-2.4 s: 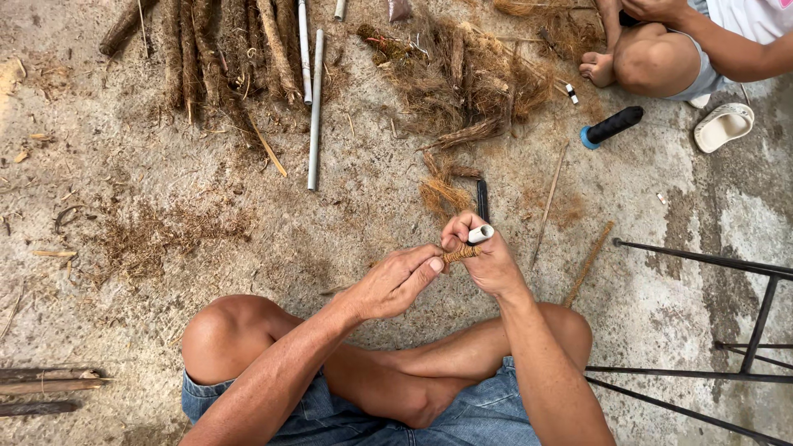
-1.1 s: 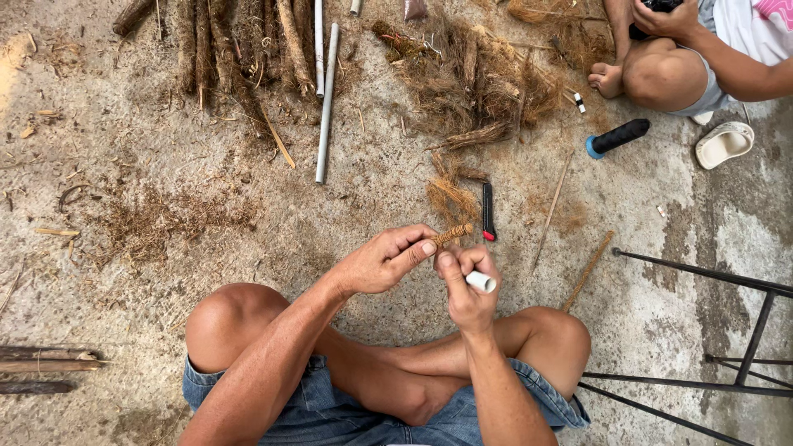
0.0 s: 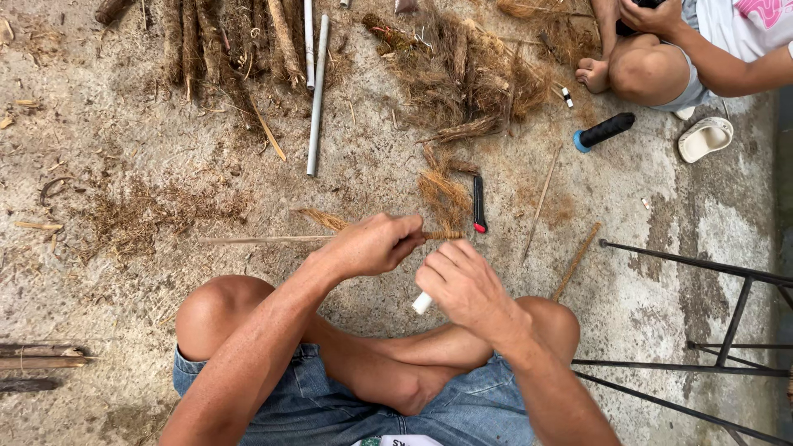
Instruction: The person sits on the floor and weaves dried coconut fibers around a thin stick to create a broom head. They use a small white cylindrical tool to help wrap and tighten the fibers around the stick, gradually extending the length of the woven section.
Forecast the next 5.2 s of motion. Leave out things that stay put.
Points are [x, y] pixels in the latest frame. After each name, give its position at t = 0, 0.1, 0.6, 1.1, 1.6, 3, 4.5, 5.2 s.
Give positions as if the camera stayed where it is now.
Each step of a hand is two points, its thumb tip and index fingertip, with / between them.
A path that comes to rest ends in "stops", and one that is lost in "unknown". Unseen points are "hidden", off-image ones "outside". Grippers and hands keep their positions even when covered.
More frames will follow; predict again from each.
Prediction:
thin stick wrapped with coconut fiber: [332, 238] [324, 241] [402, 252] [320, 245] [304, 243] [308, 246] [314, 240] [396, 223]
small white plastic tube: [424, 301] [430, 293] [456, 240] [437, 265] [413, 293] [405, 287] [414, 262] [428, 259]
left hand: [417, 243]/[407, 240] [415, 254]/[414, 253] [413, 263]/[409, 257] [384, 272]/[383, 272] [383, 228]/[379, 228] [391, 237]/[389, 236] [395, 263]/[397, 256] [399, 230]/[391, 228]
right hand: [427, 288]/[430, 283] [432, 277]/[437, 275] [425, 252]/[442, 250] [420, 255]/[429, 255] [400, 274]/[415, 283] [391, 272]/[404, 282] [415, 255]/[416, 255] [399, 248]/[414, 264]

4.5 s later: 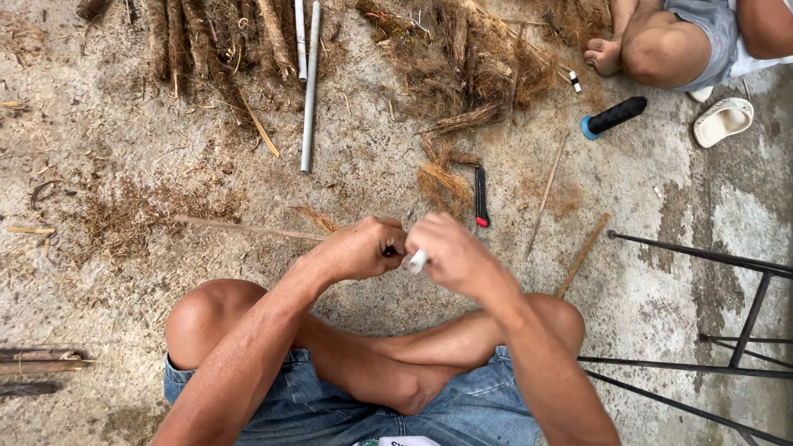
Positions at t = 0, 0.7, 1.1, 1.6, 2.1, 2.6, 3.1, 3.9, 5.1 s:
thin stick wrapped with coconut fiber: [316, 237] [399, 221] [312, 239] [418, 242] [413, 209] [409, 195] [413, 186] [413, 187] [430, 196]
small white plastic tube: [418, 261] [432, 258] [396, 275] [458, 215] [451, 231] [459, 208] [455, 211] [450, 214] [459, 223]
left hand: [398, 261]/[400, 255] [403, 227]/[394, 226] [399, 239]/[397, 236] [409, 252]/[400, 251] [411, 221]/[399, 219] [392, 189]/[405, 188] [402, 200]/[415, 200] [401, 201]/[408, 212] [418, 210]/[428, 207]
right hand: [418, 254]/[420, 255] [402, 246]/[418, 262] [403, 264]/[404, 261] [426, 230]/[448, 228] [422, 215]/[420, 216] [415, 196]/[418, 197] [412, 196]/[412, 182] [410, 198]/[409, 185] [423, 203]/[422, 191]

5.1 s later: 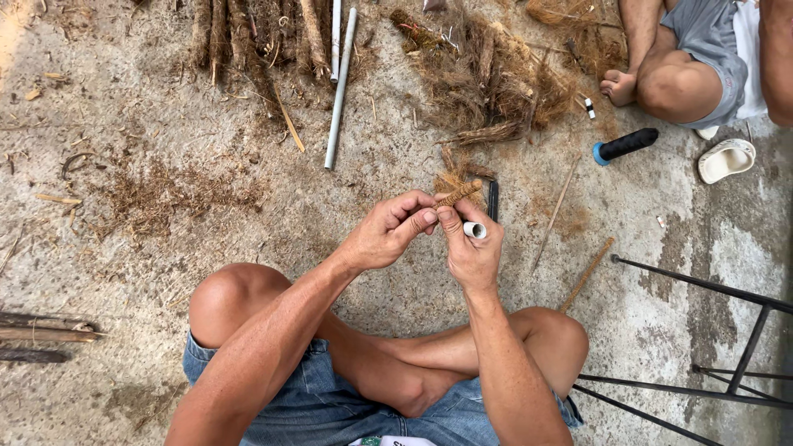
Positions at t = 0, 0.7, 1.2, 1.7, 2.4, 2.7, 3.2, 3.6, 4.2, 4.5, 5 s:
thin stick wrapped with coconut fiber: [446, 202] [444, 219] [437, 212] [351, 235] [444, 240] [441, 234] [431, 219] [341, 236] [430, 239] [428, 228] [346, 242]
small white plastic tube: [473, 230] [464, 267] [439, 276] [430, 280] [481, 251] [465, 279] [428, 312] [435, 297] [469, 248] [441, 289] [449, 271]
left hand: [434, 215]/[443, 212] [435, 227]/[437, 223] [432, 218]/[432, 216] [424, 240]/[425, 241] [435, 248]/[442, 241] [431, 240]/[423, 238] [423, 225]/[416, 225] [424, 246]/[421, 244] [424, 248]/[423, 246] [420, 236]/[417, 234] [424, 265]/[426, 262]
right hand: [440, 208]/[438, 196] [437, 252]/[453, 263] [427, 262]/[438, 270] [439, 267]/[438, 265] [451, 250]/[456, 266] [434, 262]/[448, 282] [416, 293]/[428, 303] [443, 280]/[446, 275] [442, 249]/[452, 264] [422, 275]/[431, 290] [445, 268]/[451, 265]

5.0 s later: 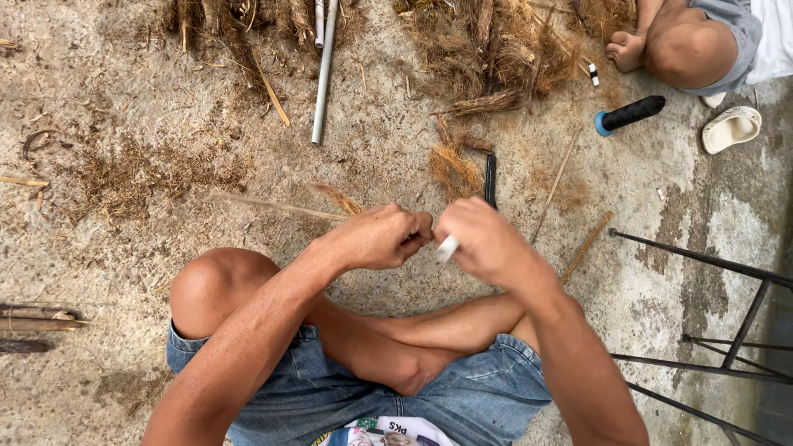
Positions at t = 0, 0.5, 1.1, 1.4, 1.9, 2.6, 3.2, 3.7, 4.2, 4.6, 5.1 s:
thin stick wrapped with coconut fiber: [337, 218] [434, 230] [421, 217] [349, 219] [435, 210] [424, 187] [420, 151] [417, 128] [419, 127] [438, 137] [503, 146]
small white plastic tube: [446, 249] [467, 229] [421, 281] [466, 242] [482, 227] [472, 213] [470, 175] [461, 159] [449, 166] [457, 184] [520, 199]
left hand: [419, 242]/[421, 239] [424, 239]/[423, 233] [411, 225]/[410, 225] [417, 259]/[416, 258] [434, 215]/[426, 216] [412, 169]/[422, 177] [416, 141]/[426, 154] [412, 124]/[421, 129] [406, 126]/[419, 130] [424, 149]/[436, 142] [493, 169]/[488, 163]
right hand: [441, 246]/[448, 243] [444, 236]/[450, 244] [415, 262]/[425, 270] [445, 247]/[459, 249] [451, 221]/[455, 207] [437, 186]/[433, 175] [437, 143]/[437, 126] [430, 125]/[431, 110] [423, 132]/[422, 119] [440, 147]/[436, 133] [506, 160]/[496, 131]

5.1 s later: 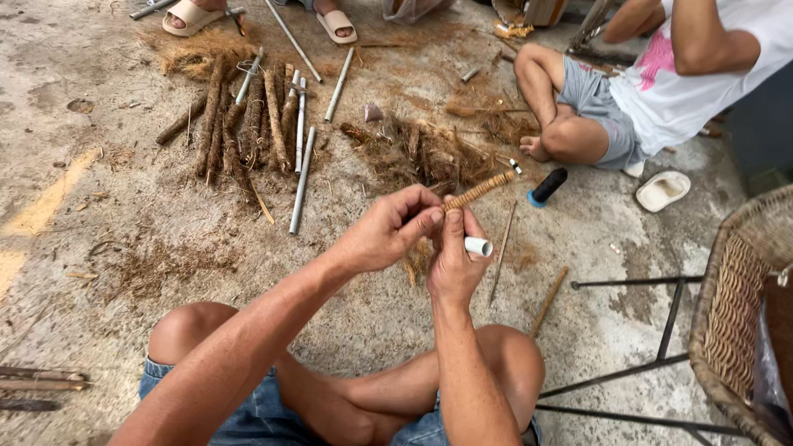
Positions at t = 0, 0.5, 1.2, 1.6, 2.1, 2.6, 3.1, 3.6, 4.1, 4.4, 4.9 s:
thin stick wrapped with coconut fiber: [450, 206] [474, 203] [446, 221] [418, 231] [410, 230] [401, 235] [392, 226] [347, 221] [285, 273] [401, 283] [354, 225]
small white plastic tube: [478, 247] [511, 243] [489, 234] [457, 241] [449, 239] [437, 246] [428, 253] [400, 293] [429, 268] [436, 243] [383, 291]
left hand: [438, 219]/[441, 218] [464, 214]/[451, 233] [445, 224]/[438, 248] [415, 217]/[422, 237] [428, 241]/[415, 225] [410, 249]/[400, 243] [389, 237]/[385, 241] [341, 236]/[341, 234] [361, 295]/[363, 298] [396, 293]/[396, 292] [350, 233]/[352, 236]
right hand: [456, 216]/[449, 199] [483, 217]/[469, 201] [453, 227]/[443, 211] [426, 232]/[416, 221] [423, 230]/[413, 221] [411, 236]/[400, 228] [406, 246]/[407, 262] [375, 279]/[396, 287] [393, 262]/[416, 272] [401, 255]/[425, 259] [366, 278]/[380, 288]

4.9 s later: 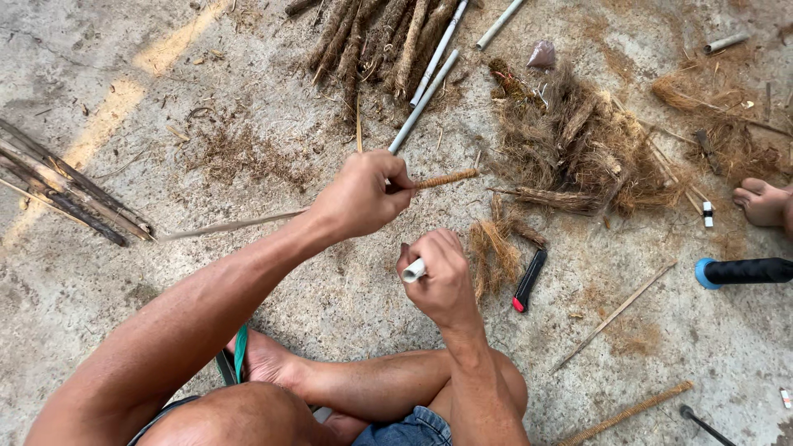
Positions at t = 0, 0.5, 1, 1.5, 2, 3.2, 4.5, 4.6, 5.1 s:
thin stick wrapped with coconut fiber: [411, 187] [332, 210] [425, 200] [303, 209] [421, 270] [415, 275] [421, 209] [420, 210] [316, 213]
small white plastic tube: [415, 270] [482, 250] [454, 246] [404, 291] [485, 242] [475, 243] [425, 263] [419, 269] [421, 275]
left hand: [404, 195]/[406, 199] [399, 269]/[399, 270] [414, 210]/[409, 213] [379, 206]/[387, 215] [412, 277]/[400, 273] [400, 278]/[395, 277] [415, 209]/[408, 209] [412, 212]/[405, 208] [397, 255]/[403, 230]
right hand: [402, 250]/[414, 266] [442, 250]/[464, 258] [420, 236]/[430, 255] [387, 265]/[405, 283] [444, 237]/[463, 252] [430, 254]/[455, 259] [399, 245]/[417, 260] [398, 248]/[416, 261] [404, 255]/[412, 270]

